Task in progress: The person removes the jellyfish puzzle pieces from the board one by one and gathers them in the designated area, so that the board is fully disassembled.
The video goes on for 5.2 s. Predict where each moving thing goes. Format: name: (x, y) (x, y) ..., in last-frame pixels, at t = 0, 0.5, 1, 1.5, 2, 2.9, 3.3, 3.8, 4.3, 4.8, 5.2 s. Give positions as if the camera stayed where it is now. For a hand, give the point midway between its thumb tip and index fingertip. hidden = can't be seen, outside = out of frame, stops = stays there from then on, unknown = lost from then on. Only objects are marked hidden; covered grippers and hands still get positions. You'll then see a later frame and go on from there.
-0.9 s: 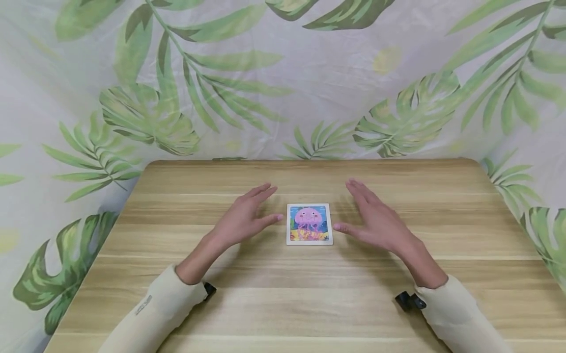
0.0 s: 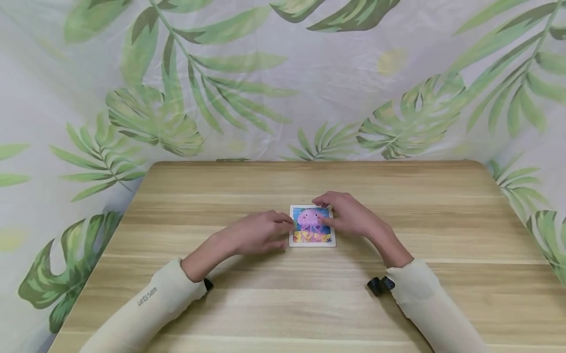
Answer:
left hand: (280, 236) (283, 243) stops
right hand: (306, 210) (295, 211) stops

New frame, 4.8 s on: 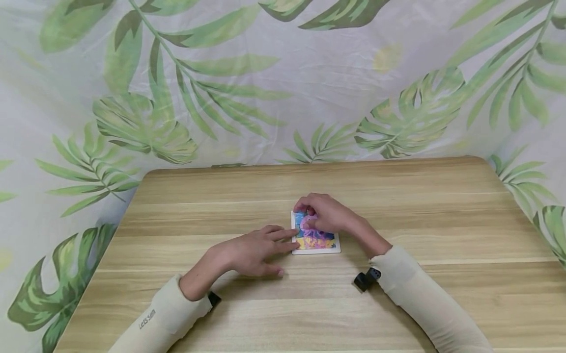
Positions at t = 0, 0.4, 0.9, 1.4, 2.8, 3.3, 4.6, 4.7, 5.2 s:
blue and pink corner puzzle piece: (301, 219) (301, 218) (300, 218) (303, 217) (334, 221) (353, 219) (358, 211) stops
right hand: (290, 218) (290, 217) (290, 215) (295, 213) (324, 216) (341, 215) (347, 207) stops

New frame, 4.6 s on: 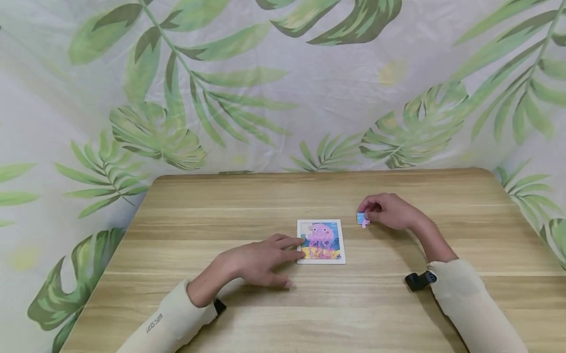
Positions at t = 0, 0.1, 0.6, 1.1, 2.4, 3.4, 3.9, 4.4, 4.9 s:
right hand: (351, 214) (351, 215) (351, 214) (351, 214) (323, 218) (308, 228) stops

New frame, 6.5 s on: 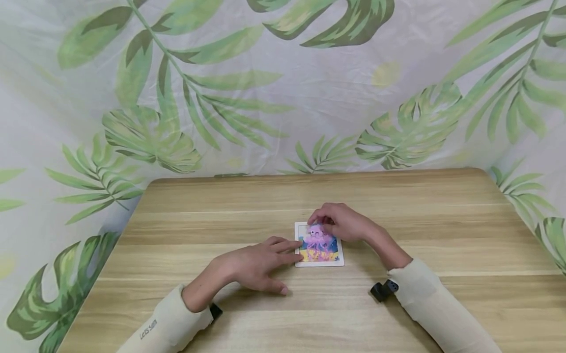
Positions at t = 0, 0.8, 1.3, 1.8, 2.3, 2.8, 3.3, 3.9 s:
pink jellyfish face puzzle piece: (315, 230) (316, 230) (319, 228) (349, 221) (365, 221) (372, 222) stops
right hand: (306, 226) (305, 225) (309, 223) (338, 217) (353, 217) (361, 218) stops

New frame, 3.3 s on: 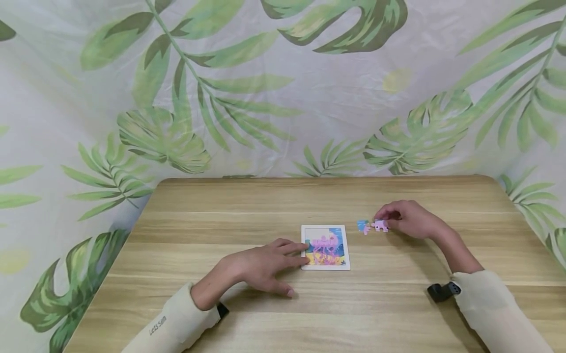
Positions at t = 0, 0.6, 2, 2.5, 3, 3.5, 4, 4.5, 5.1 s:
right hand: (368, 222) (368, 221) (356, 221) (331, 228) (322, 232) stops

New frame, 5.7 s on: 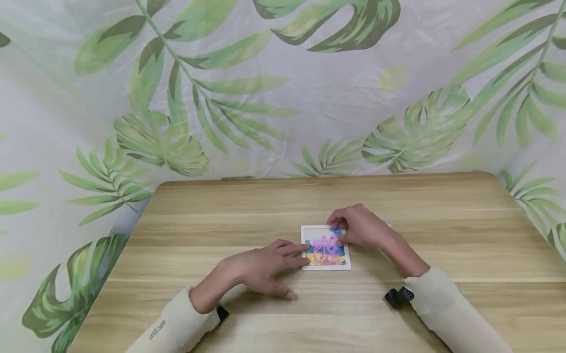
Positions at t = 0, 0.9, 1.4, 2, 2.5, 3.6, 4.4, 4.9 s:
darker blue corner puzzle piece: (337, 232) (337, 232) (336, 230) (336, 231) (336, 231) (336, 230) (351, 222) (384, 222)
right hand: (321, 234) (319, 234) (319, 232) (323, 233) (322, 234) (323, 231) (339, 218) (371, 218)

